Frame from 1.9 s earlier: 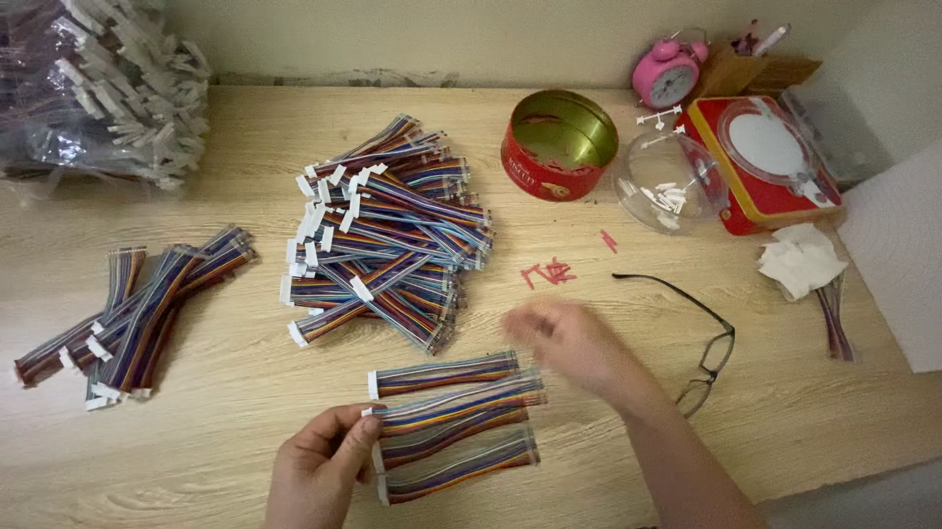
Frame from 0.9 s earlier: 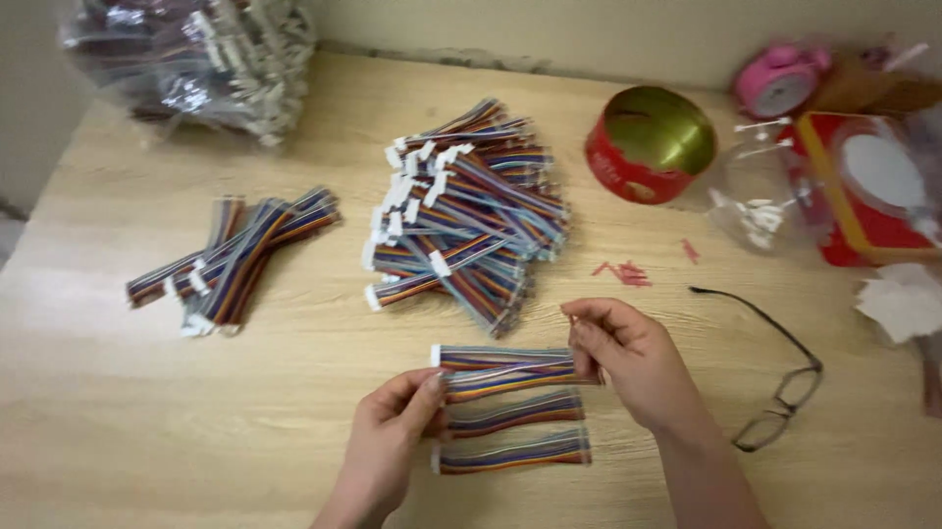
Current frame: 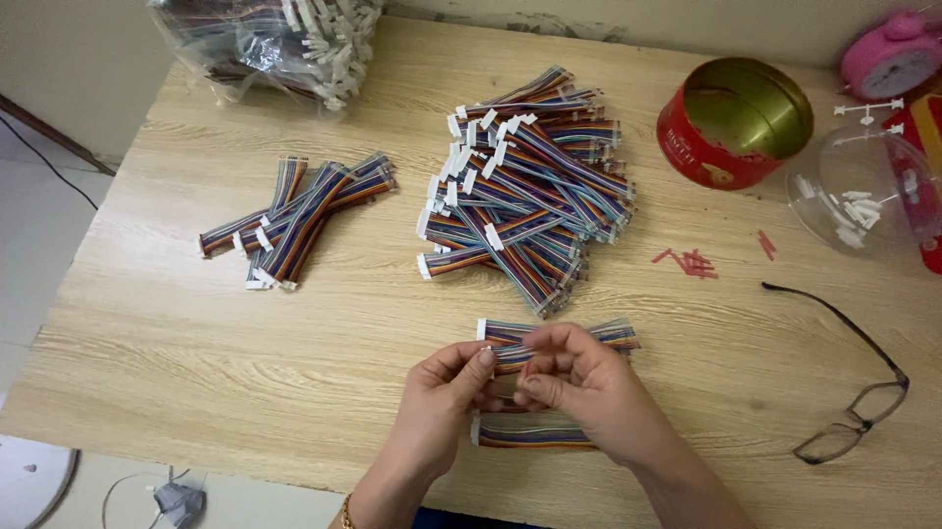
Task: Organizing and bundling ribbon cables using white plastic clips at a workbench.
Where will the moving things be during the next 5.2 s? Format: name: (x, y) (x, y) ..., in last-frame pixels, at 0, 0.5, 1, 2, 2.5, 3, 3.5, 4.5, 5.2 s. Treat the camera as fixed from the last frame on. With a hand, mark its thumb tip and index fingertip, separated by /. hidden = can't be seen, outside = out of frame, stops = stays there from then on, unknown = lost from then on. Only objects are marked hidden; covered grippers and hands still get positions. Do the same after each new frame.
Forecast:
rainbow ribbon cable: (559, 347) (571, 346) (582, 354) (577, 371) (573, 366) (560, 363) (575, 369) stops
small red plastic clip: (525, 370) (529, 370) (507, 362) hidden hidden (509, 361) hidden hidden hidden
left hand: (486, 354)/(498, 354) (480, 349)/(494, 349) (482, 353)/(501, 356) (500, 366)/(514, 365) (496, 361)/(514, 356) (490, 351)/(507, 358) (503, 369)/(514, 365) (505, 365)/(514, 355) (507, 365)/(500, 354)
right hand: (531, 379)/(527, 357) (537, 382)/(535, 362) (510, 380)/(514, 335) (509, 395)/(503, 345) (510, 393)/(507, 347) (516, 385)/(511, 343) (514, 394)/(504, 349) (524, 395)/(514, 353) (526, 386)/(508, 352)

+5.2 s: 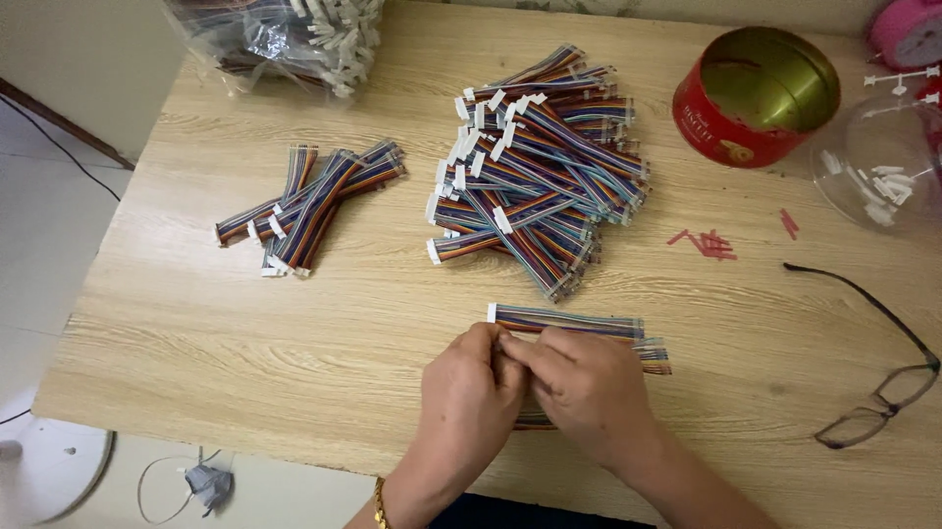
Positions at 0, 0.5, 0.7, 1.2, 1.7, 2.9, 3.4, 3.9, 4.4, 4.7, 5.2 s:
rainbow ribbon cable: (581, 354) (572, 355) (575, 354) (569, 349) (538, 343) (560, 337) (546, 345) (556, 338) (561, 339) stops
rainbow ribbon cable: (567, 322) (567, 322) (567, 322) (567, 322) (567, 322) (602, 362) (608, 362) (600, 369) (607, 370) (613, 369) (607, 375)
left hand: (508, 351)/(501, 340) (515, 354)/(511, 325) (512, 349)/(513, 321) (507, 346)/(505, 314) (454, 348)/(460, 330) (488, 343)/(493, 324) (500, 368)/(508, 350) (511, 383)/(521, 367) (499, 367)/(518, 360) (504, 369)/(520, 363) (510, 372)/(521, 369)
right hand: (527, 372)/(508, 338) (523, 377)/(514, 335) (518, 373)/(518, 332) (515, 371)/(510, 330) (709, 254)/(714, 243) (518, 356)/(547, 352) (522, 364)/(545, 361) (526, 380)/(544, 374) (527, 374)/(546, 370) (526, 380)/(545, 372) (528, 382)/(541, 376)

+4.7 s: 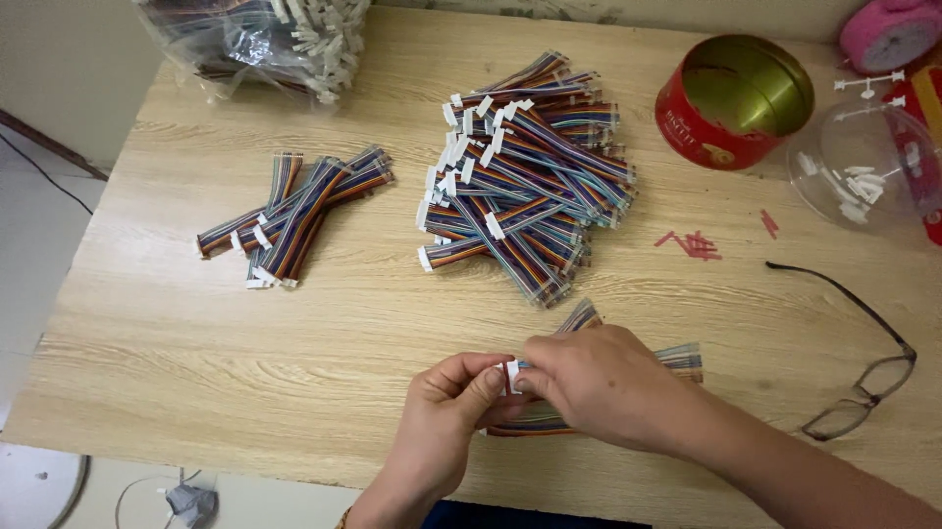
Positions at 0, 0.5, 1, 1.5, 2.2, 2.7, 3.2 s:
rainbow ribbon cable: (553, 339) (555, 336) (543, 347) (544, 358) stops
rainbow ribbon cable: (606, 369) (600, 375) (598, 369) (592, 381) (599, 372) (592, 381) (590, 373)
right hand: (519, 383)/(537, 374) (521, 385)/(533, 378) (520, 379)/(536, 378) (518, 396)/(544, 394) (525, 387)/(539, 381) (518, 393)/(537, 393) (518, 378)/(536, 380)

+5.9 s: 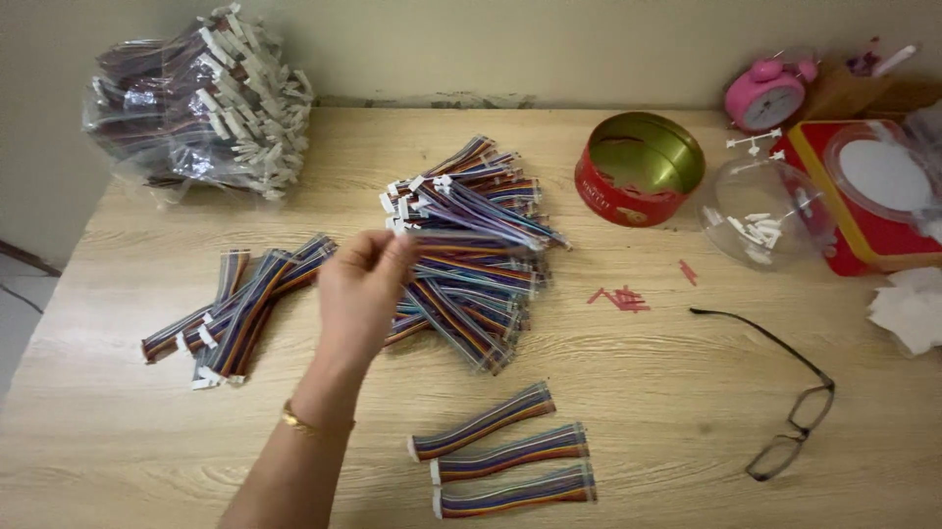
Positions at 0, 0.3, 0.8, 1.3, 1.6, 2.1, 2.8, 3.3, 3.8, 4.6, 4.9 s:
rainbow ribbon cable: hidden (632, 292) (631, 294) (622, 339) (595, 416) (500, 432) (520, 433) (506, 456) (512, 443) (533, 434) (530, 432)
rainbow ribbon cable: (471, 238) (417, 245) (397, 233) (355, 242) (319, 305) (511, 394) (532, 386) (555, 402) (538, 394) stops
left hand: (411, 245)/(414, 251) (341, 234)/(354, 246) (356, 247)/(343, 245) (319, 261)/(299, 257) (279, 332)/(285, 325) (441, 408)/(451, 403) (446, 412)/(462, 401) (456, 415)/(452, 405) (444, 411)/(440, 392) (458, 413)/(469, 396) (446, 407)/(468, 393)
right hand: (723, 440)/(721, 435) (595, 295)/(594, 281) (594, 292)/(598, 281) (574, 304)/(564, 279) (550, 368)/(534, 357) (493, 437)/(438, 364) (469, 448)/(452, 394) (498, 445)/(457, 402) (484, 448)/(454, 393) (475, 444)/(460, 396) (484, 445)/(459, 391)

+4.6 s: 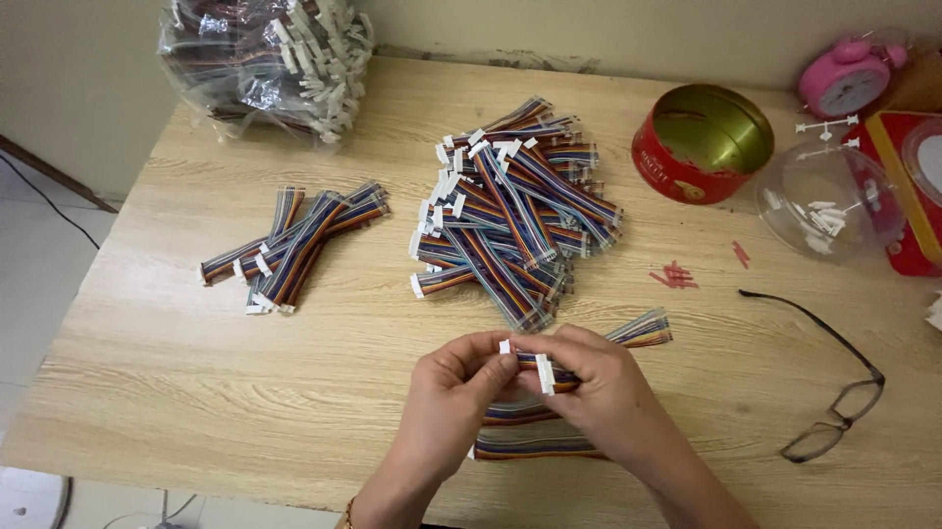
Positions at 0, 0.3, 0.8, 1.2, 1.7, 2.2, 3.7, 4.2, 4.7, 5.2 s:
rainbow ribbon cable: (581, 382) (579, 380) (569, 385) (577, 384) (613, 378) (604, 395) (604, 394) (604, 405) (606, 394) (602, 390)
rainbow ribbon cable: (589, 342) (593, 344) (594, 343) (581, 343) (576, 356) (568, 366) (571, 377) (570, 385) (569, 374) (567, 375)
small red plastic clip: hidden (514, 355) hidden hidden hidden (516, 389) stops
left hand: (507, 357)/(518, 343) (496, 351)/(516, 342) (503, 357)/(512, 348) (493, 351)/(503, 345) (509, 391)/(519, 378) (512, 400)/(519, 388) (508, 393)/(517, 385) (519, 412)/(522, 409) (509, 388)/(518, 385) (509, 387)/(523, 383)
right hand: (523, 386)/(514, 339) (531, 389)/(512, 335) (531, 399)/(509, 340) (539, 397)/(546, 357) (532, 389)/(554, 385) (532, 399)/(552, 399) (527, 395)/(548, 400) (537, 412)/(558, 413) (530, 397)/(551, 400) (529, 399)/(549, 399)

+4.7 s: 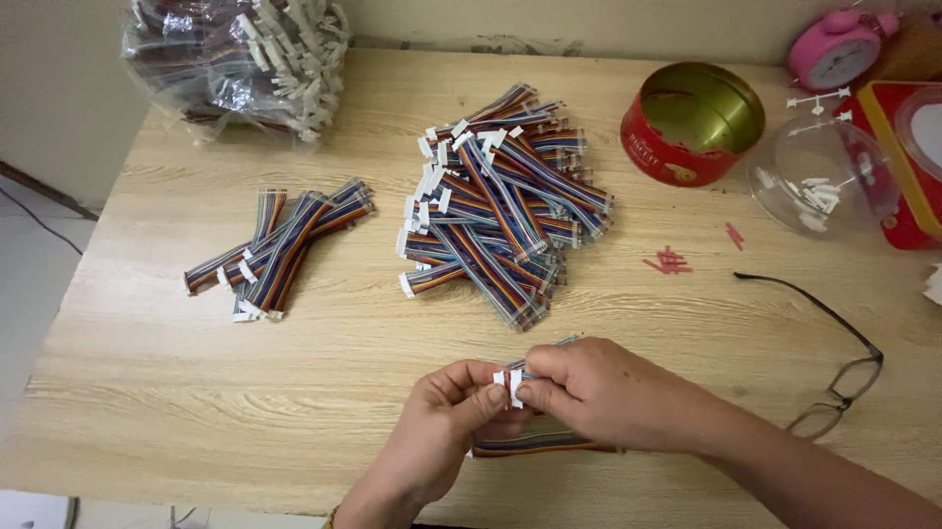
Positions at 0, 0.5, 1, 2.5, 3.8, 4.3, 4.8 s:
rainbow ribbon cable: (596, 388) (592, 385) (588, 396) (586, 371) (583, 380) (586, 393) (578, 390)
small red plastic clip: (508, 386) (507, 389) (507, 391) (503, 367) (499, 380) (503, 397) hidden
left hand: (499, 386)/(509, 382) (499, 385)/(513, 380) (501, 401)/(510, 393) (487, 358)/(502, 358) (482, 371)/(503, 371) (496, 401)/(507, 400) (489, 383)/(502, 381)
right hand: (520, 395)/(541, 397) (518, 397)/(539, 396) (519, 409)/(533, 405) (517, 374)/(534, 375) (510, 381)/(532, 393) (515, 408)/(529, 404) (510, 399)/(528, 395)

